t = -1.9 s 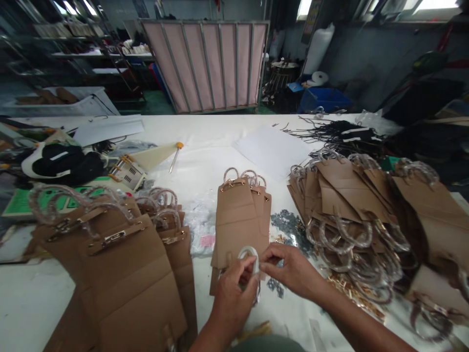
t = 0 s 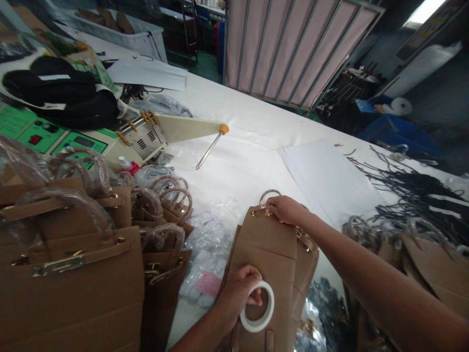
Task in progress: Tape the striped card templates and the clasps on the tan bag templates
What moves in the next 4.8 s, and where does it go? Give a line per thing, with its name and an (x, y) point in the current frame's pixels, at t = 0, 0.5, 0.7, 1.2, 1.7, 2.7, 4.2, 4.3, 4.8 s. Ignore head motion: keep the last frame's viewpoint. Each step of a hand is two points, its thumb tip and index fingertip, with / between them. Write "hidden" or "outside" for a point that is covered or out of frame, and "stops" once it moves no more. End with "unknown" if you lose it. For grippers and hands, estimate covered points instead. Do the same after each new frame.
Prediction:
white tape roll: (256, 306) (258, 307) (258, 307) (261, 308) outside outside (279, 303) (278, 304) (297, 275)
tan bag template with gold clasp: (264, 269) (264, 269) (264, 269) (268, 273) (284, 314) (305, 348) stops
left hand: (260, 277)/(260, 282) (261, 277)/(260, 281) (261, 278)/(261, 282) (265, 280)/(263, 284) outside outside/(317, 326) (279, 275)/(274, 283) (279, 276)/(274, 283) (294, 245)/(293, 251)
right hand: (269, 207)/(270, 213) (269, 209)/(269, 209) (270, 208)/(269, 209) (271, 212)/(272, 212) (342, 280)/(339, 281) outside (305, 237)/(302, 240) (304, 236)/(302, 239) (303, 234)/(302, 235)

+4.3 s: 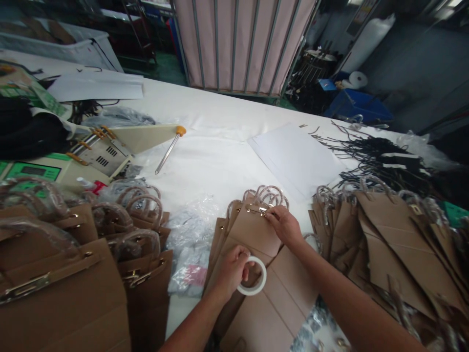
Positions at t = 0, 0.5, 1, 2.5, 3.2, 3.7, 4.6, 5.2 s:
white tape roll: (251, 276) (262, 248) (261, 231) (250, 279) (227, 294) (230, 283) (224, 314) outside
tan bag template with gold clasp: (278, 305) (278, 305) (278, 305) (278, 305) (278, 305) (281, 311) (259, 311) (263, 334)
left hand: (250, 253)/(248, 260) (258, 224)/(258, 229) (259, 211)/(259, 214) (245, 254)/(247, 240) (234, 270)/(222, 250) (239, 263)/(229, 243) (244, 290)/(240, 268) outside
right hand: (269, 214)/(268, 217) (268, 213)/(269, 214) (269, 211)/(271, 206) (267, 211)/(264, 213) (301, 229)/(303, 221) (329, 293)/(316, 285) (333, 322)/(314, 301) outside

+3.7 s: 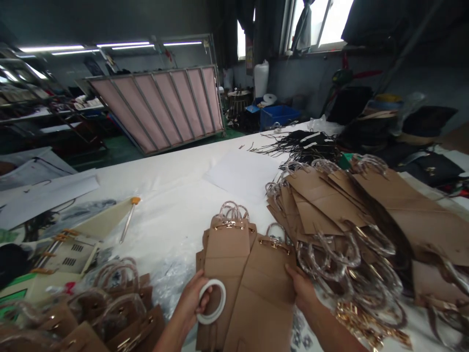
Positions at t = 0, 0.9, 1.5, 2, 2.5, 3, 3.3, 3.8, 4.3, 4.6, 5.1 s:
white tape roll: (210, 301) (196, 320) outside outside (259, 318) (244, 273) (242, 260) (242, 259) (242, 260) (242, 258) (240, 252)
tan bag template with gold clasp: (264, 301) (244, 312) (268, 330) stops
left hand: (209, 279)/(204, 270) (203, 292)/(208, 282) outside/(248, 334) outside/(281, 333) (270, 309)/(274, 314) (243, 252)/(244, 260) (244, 244)/(245, 248) (242, 244)/(245, 247) (241, 244)/(243, 248) (242, 243)/(243, 246) (238, 236)/(240, 240)
right hand: (287, 263)/(282, 263) (277, 280)/(272, 275) outside outside (276, 304)/(278, 312) (251, 243)/(253, 246) (249, 237)/(250, 239) (246, 235)/(248, 238) (247, 235)/(250, 232) (247, 236)/(246, 237) (247, 237)/(246, 240)

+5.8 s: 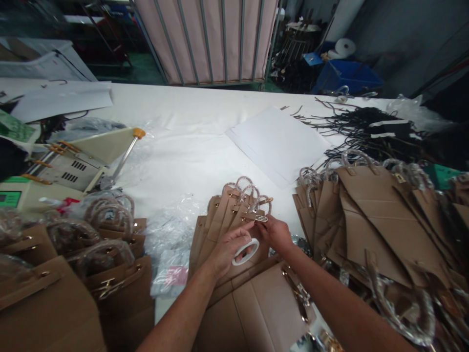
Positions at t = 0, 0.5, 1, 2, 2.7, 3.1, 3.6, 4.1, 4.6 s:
white tape roll: (245, 251) (238, 261) (243, 261) (244, 259) (243, 241) (240, 243) (238, 247) stops
tan bag template with gold clasp: (239, 266) (246, 267) (246, 275) stops
left hand: (250, 238)/(248, 246) (244, 263)/(248, 262) (248, 263)/(253, 251) (252, 253)/(257, 258) (248, 225)/(251, 231) (246, 223)/(249, 226) (244, 225)/(247, 228) stops
right hand: (260, 223)/(257, 222) (278, 239)/(279, 241) (279, 242)/(282, 231) (260, 249)/(258, 241) (255, 219)/(256, 225) (252, 211)/(253, 215) (250, 211)/(251, 213) (251, 207)/(254, 211) (247, 212)/(248, 218)

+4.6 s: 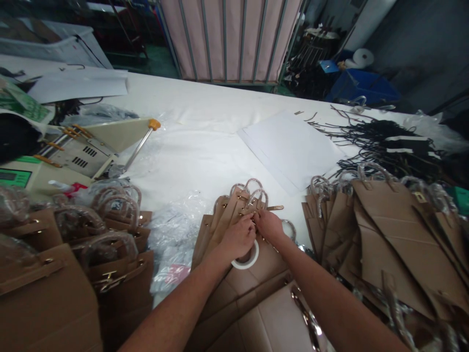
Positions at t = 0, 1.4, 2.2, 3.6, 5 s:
white tape roll: (245, 254) (255, 267) (250, 264) (240, 262) (222, 250)
tan bag template with gold clasp: (226, 250) (226, 250) (226, 250) (226, 250) (238, 241)
left hand: (252, 230)/(256, 236) (258, 264)/(261, 268) (251, 240)/(250, 246) (245, 239)/(244, 246) (224, 234)/(225, 240)
right hand: (256, 216)/(255, 222) (264, 259)/(265, 263) (265, 232)/(264, 236) (256, 200)/(255, 204) (262, 204)/(262, 209)

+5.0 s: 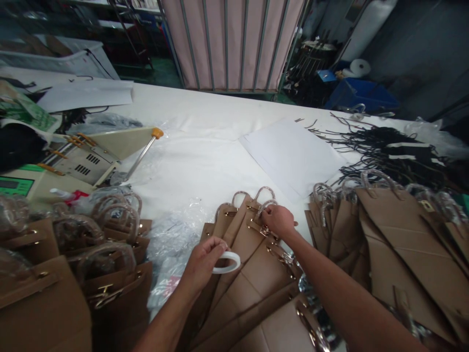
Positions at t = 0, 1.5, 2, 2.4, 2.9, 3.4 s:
white tape roll: (224, 262) outside outside outside (235, 312) (215, 277)
tan bag template with gold clasp: (240, 251) (248, 269) stops
left hand: (227, 244)/(228, 251) outside/(271, 345) outside outside (235, 273)/(235, 281) (214, 250)/(214, 260)
right hand: (266, 212)/(266, 218) outside outside outside (251, 249)/(250, 251) (247, 215)/(245, 217)

